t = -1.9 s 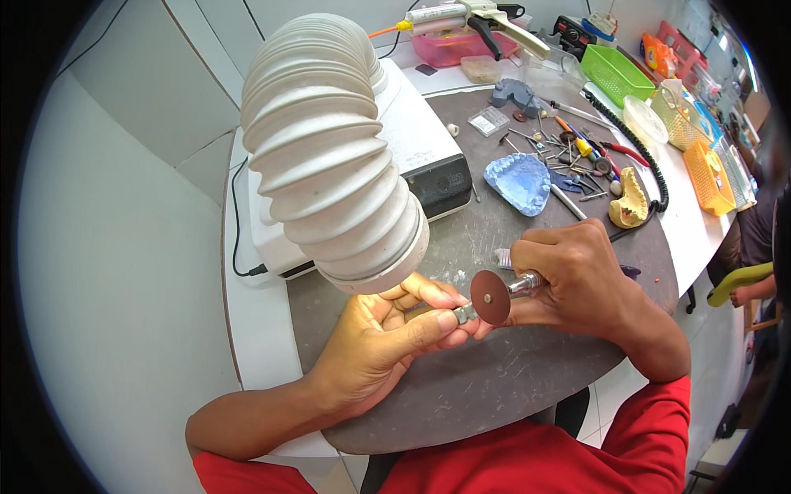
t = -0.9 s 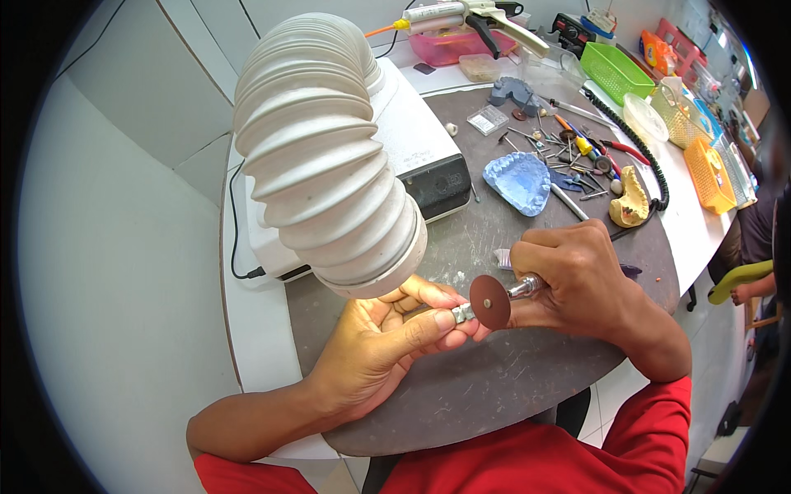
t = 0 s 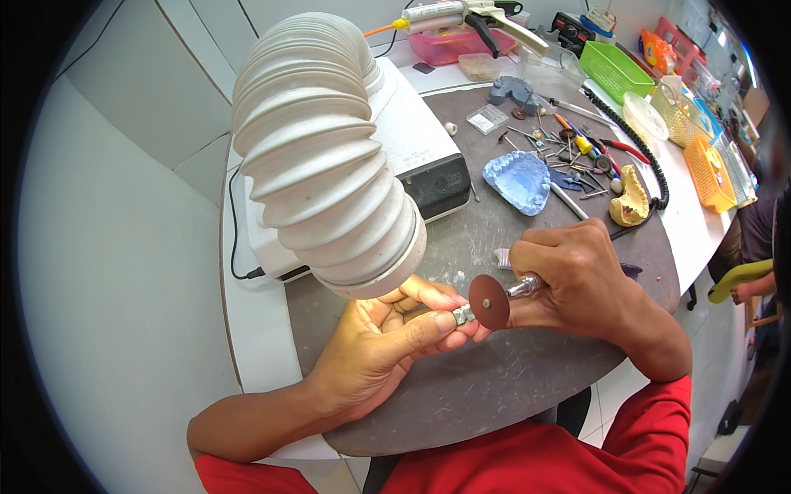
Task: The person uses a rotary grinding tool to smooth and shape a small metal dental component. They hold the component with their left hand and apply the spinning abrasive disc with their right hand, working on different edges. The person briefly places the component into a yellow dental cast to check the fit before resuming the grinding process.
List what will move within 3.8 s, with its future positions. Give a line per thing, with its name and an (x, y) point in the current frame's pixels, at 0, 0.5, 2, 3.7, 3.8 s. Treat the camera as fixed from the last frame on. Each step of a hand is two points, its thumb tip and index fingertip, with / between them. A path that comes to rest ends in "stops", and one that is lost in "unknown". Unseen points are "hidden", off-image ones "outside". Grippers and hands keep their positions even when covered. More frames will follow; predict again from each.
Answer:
rotary grinding handpiece with brown disc: (522, 288) (529, 282) (517, 216) (548, 239) (547, 241)
small metal dental component: (463, 315) (463, 309) (425, 296) (497, 284) (496, 286)
left hand: (451, 319)/(446, 304) (452, 318)/(447, 300) (391, 289)/(385, 296) (486, 300)/(489, 274) (486, 301)/(488, 274)
right hand: (482, 325)/(542, 283) (486, 318)/(545, 277) (507, 240)/(540, 235) (521, 286)/(518, 260) (523, 289)/(520, 264)

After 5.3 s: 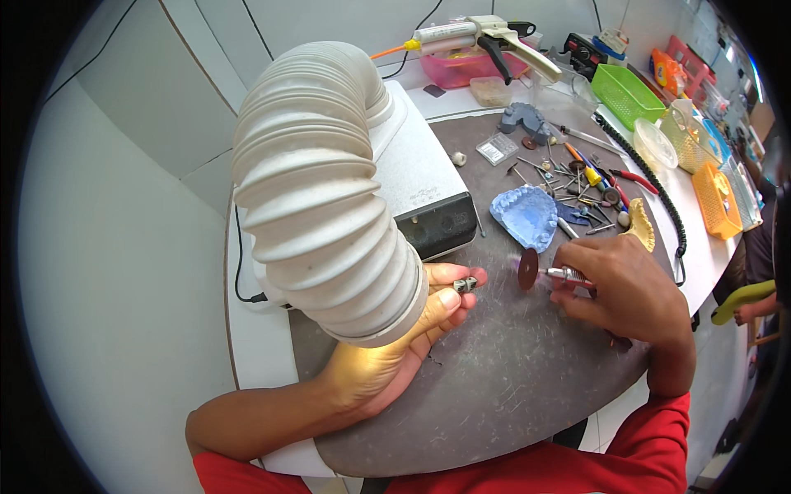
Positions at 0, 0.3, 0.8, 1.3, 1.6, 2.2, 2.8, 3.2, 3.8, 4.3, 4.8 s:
rotary grinding handpiece with brown disc: (562, 274) (577, 263) (556, 287) (548, 300) (548, 298) (549, 299) (553, 299) (548, 302) (546, 303) stops
small metal dental component: (465, 285) (464, 288) (476, 302) (488, 316) (488, 317) (484, 314) (485, 314) (488, 317) (488, 317) (487, 319) (488, 324)
left hand: (449, 296)/(458, 266) (450, 299)/(458, 273) (461, 307)/(466, 295) (472, 316)/(465, 321) (471, 315)/(469, 321) (466, 311)/(469, 319) (478, 328)/(477, 293) (479, 329)/(481, 296) (472, 320)/(476, 305) (469, 318)/(478, 312) (471, 322)/(482, 314)
right hand: (558, 300)/(572, 273) (543, 302)/(578, 268) (509, 341)/(561, 291) (508, 329)/(557, 295) (506, 330)/(560, 296) (506, 331)/(561, 296) (509, 330)/(562, 300) (507, 334)/(560, 301) stops

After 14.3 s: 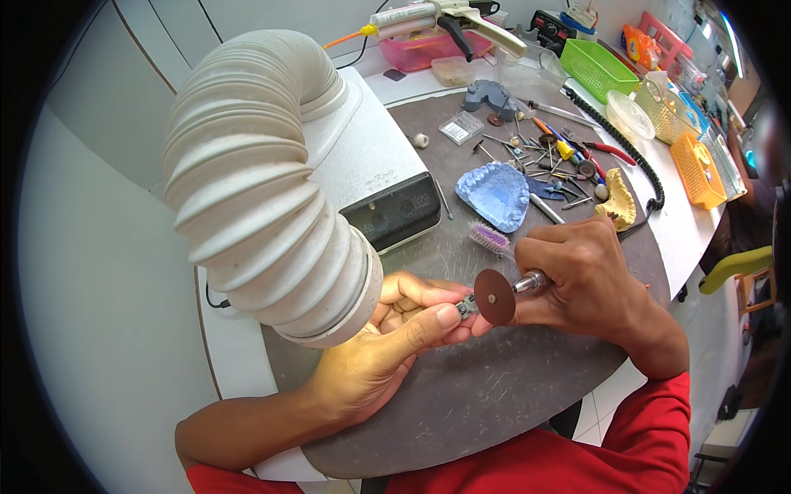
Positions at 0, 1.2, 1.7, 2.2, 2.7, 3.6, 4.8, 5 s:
left hand: (446, 313)/(458, 297) (446, 314)/(461, 299) (447, 314)/(463, 301) (452, 331)/(453, 307) (445, 321)/(454, 307) stops

